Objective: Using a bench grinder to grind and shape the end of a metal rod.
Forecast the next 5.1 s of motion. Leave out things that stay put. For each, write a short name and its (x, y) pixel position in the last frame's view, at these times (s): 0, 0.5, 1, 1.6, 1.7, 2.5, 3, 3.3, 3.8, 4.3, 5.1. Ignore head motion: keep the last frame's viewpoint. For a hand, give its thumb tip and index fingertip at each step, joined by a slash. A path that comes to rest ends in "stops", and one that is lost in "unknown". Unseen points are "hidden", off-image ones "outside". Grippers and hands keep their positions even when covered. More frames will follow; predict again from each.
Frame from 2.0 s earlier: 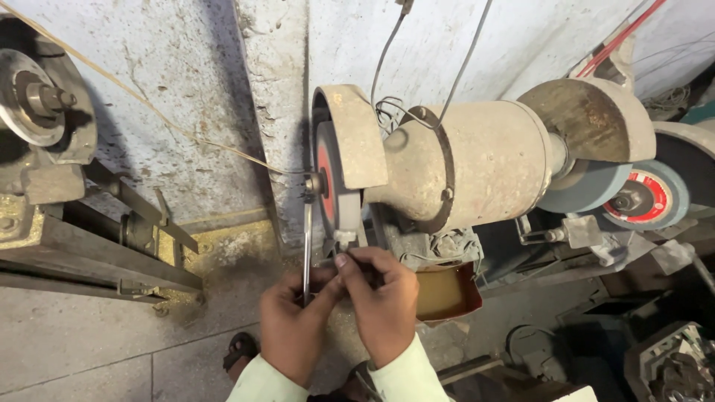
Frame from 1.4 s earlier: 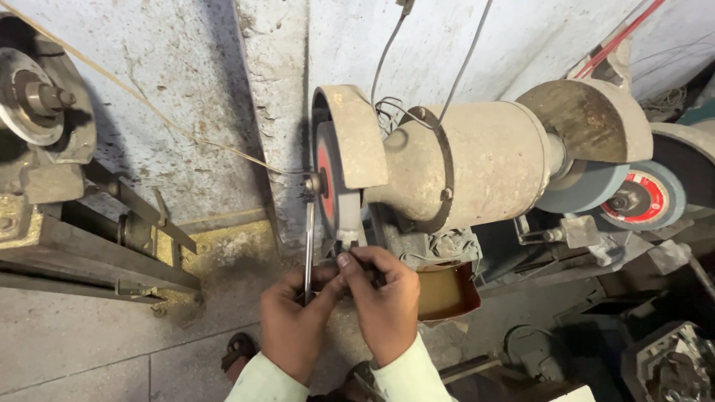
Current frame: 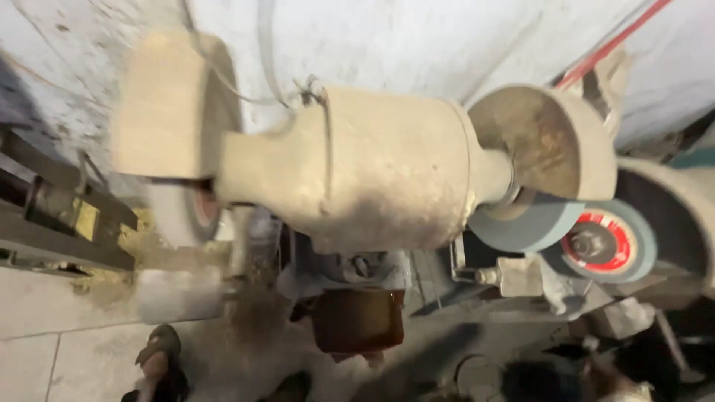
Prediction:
shiny metal rod: hidden hidden (198, 358) (192, 380) (190, 365) (200, 304) (215, 298) (222, 303) (216, 305) (215, 308) (220, 303)
right hand: (549, 351)/(543, 353) (552, 296)/(560, 307) outside outside/(179, 390) (182, 385)/(183, 375) (185, 318)/(176, 315) (190, 309)/(180, 307) (199, 313)/(190, 312) (194, 316)/(185, 310) (192, 318)/(176, 316) (201, 315)/(183, 314)

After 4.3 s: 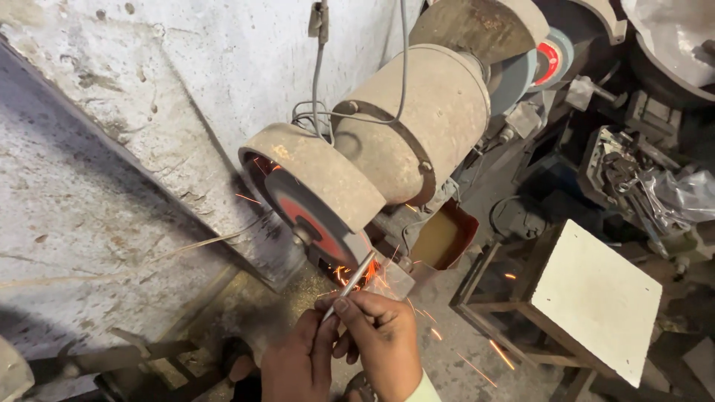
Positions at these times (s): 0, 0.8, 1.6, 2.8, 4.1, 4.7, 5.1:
left hand: (328, 322)/(331, 305) (332, 316)/(332, 292) (330, 317)/(329, 300) (334, 311)/(332, 304) (332, 313)/(327, 296) (331, 333)/(337, 340) (332, 317)/(335, 337)

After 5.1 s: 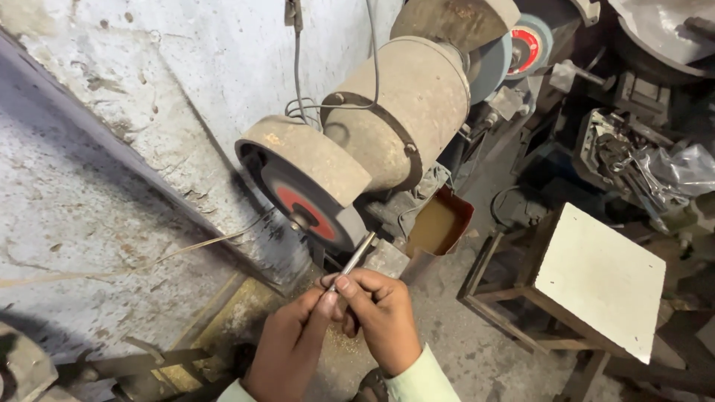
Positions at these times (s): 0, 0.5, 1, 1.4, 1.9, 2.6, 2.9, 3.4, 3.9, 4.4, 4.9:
left hand: (331, 297)/(335, 317) (330, 287)/(335, 268) (331, 288)/(333, 273) (329, 294)/(329, 276) (326, 301)/(322, 283) (333, 292)/(328, 273) (332, 290)/(330, 276) (328, 300)/(325, 281) (332, 294)/(331, 279) (335, 291)/(334, 272) (330, 300)/(330, 283)
right hand: (344, 279)/(327, 287) (343, 274)/(326, 282) (342, 274)/(327, 279) (341, 278)/(328, 293) (335, 283)/(330, 301) (341, 277)/(326, 285) (342, 274)/(330, 289) (337, 282)/(328, 300) (344, 275)/(326, 278) (344, 272)/(327, 282) (340, 283)/(325, 293)

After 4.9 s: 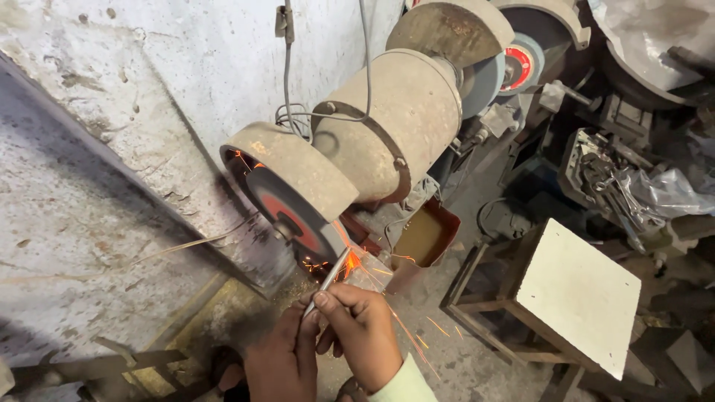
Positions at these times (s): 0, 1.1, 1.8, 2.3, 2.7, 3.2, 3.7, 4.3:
shiny metal rod: (327, 281) (333, 277) (335, 280) (330, 271) (336, 268) (331, 272) (329, 276) (334, 271)
left hand: (311, 314)/(312, 296) (314, 310)/(315, 289) (315, 313)/(319, 317) (313, 302)/(318, 289) (315, 300)/(315, 277) (311, 305)/(314, 289) (313, 312)/(311, 292) (315, 299)/(314, 287)
right hand: (323, 298)/(306, 308) (325, 291)/(312, 305) (331, 292)/(312, 295) (326, 289)/(308, 290) (327, 289)/(313, 294) (324, 293)/(307, 296) (324, 297)/(307, 303) (326, 287)/(309, 290)

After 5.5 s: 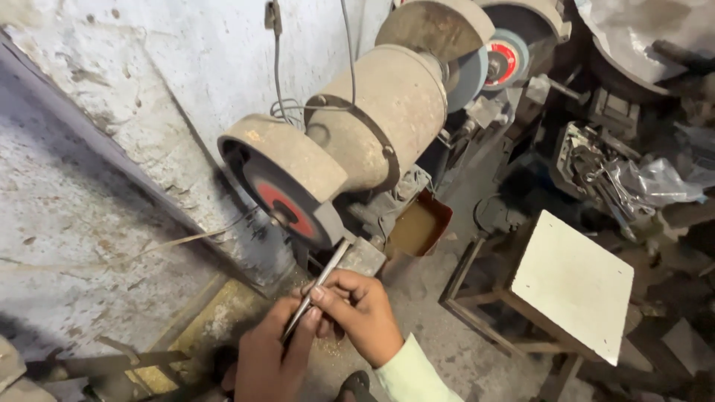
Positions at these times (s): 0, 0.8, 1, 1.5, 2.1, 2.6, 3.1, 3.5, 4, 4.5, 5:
shiny metal rod: (320, 281) (320, 275) (321, 275) (325, 267) (324, 261) (324, 264) stops
left hand: (312, 313)/(314, 317) (311, 307)/(312, 313) (307, 307)/(311, 301) (308, 295)/(311, 296) (305, 288)/(306, 277) (306, 295)/(305, 281) (306, 300)/(302, 283) (307, 305)/(305, 291) (308, 304)/(307, 290) (311, 295)/(309, 281) (312, 299)/(313, 288)
right hand: (317, 291)/(307, 295) (318, 287)/(303, 289) (318, 288)/(302, 290) (320, 278)/(311, 288) (321, 276)/(310, 284) (321, 280)/(311, 286) (320, 283)/(310, 292) (320, 285)/(308, 293) (319, 284)/(307, 288) (325, 276)/(312, 282) (322, 283)/(308, 288)

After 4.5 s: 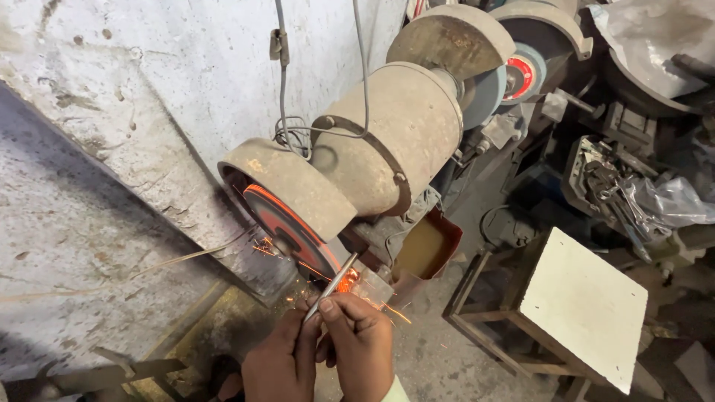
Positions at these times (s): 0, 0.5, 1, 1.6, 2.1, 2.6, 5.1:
shiny metal rod: (331, 287) (328, 292) (324, 295) (326, 293) (327, 287) (327, 291) (454, 264)
left hand: (312, 321)/(310, 305) (313, 326)/(314, 312) (312, 331)/(305, 313) (306, 323)/(321, 314) (313, 316)/(316, 300) (309, 321)/(317, 301) (312, 380)/(307, 376)
right hand: (327, 302)/(313, 307) (324, 309)/(309, 314) (319, 315)/(308, 324) (321, 308)/(306, 306) (323, 303)/(306, 305) (321, 307)/(304, 309) (472, 288)/(466, 286)

